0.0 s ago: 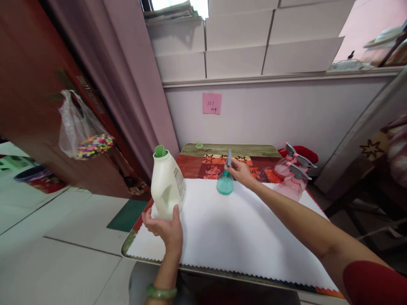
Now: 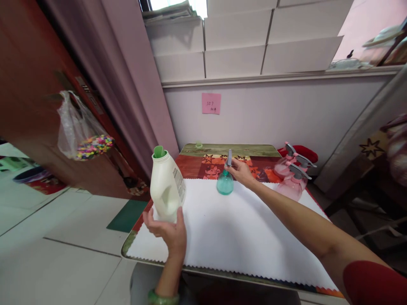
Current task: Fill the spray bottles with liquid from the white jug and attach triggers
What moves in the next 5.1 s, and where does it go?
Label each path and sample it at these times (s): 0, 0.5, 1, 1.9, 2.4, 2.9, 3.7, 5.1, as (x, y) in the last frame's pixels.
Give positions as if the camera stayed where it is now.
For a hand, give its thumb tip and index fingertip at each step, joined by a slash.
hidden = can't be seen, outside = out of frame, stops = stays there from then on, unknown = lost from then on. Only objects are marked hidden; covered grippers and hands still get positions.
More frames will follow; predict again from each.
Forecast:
teal spray bottle: (225, 184) (226, 182) (230, 180) (221, 217) (209, 222) (197, 234) (207, 220) (233, 210)
grey and pale green spray trigger: (229, 159) (230, 160) (233, 159) (234, 156) (224, 163) (225, 168) (238, 173) (248, 181)
left hand: (183, 207)/(157, 206) (234, 195)/(216, 182) unknown
right hand: (225, 168)/(226, 166) (223, 166)/(226, 166) (227, 166)/(227, 167) (235, 160)/(225, 173) (225, 168)/(216, 181) (225, 175)/(217, 186) (234, 177)/(225, 186) (229, 216)/(235, 200)

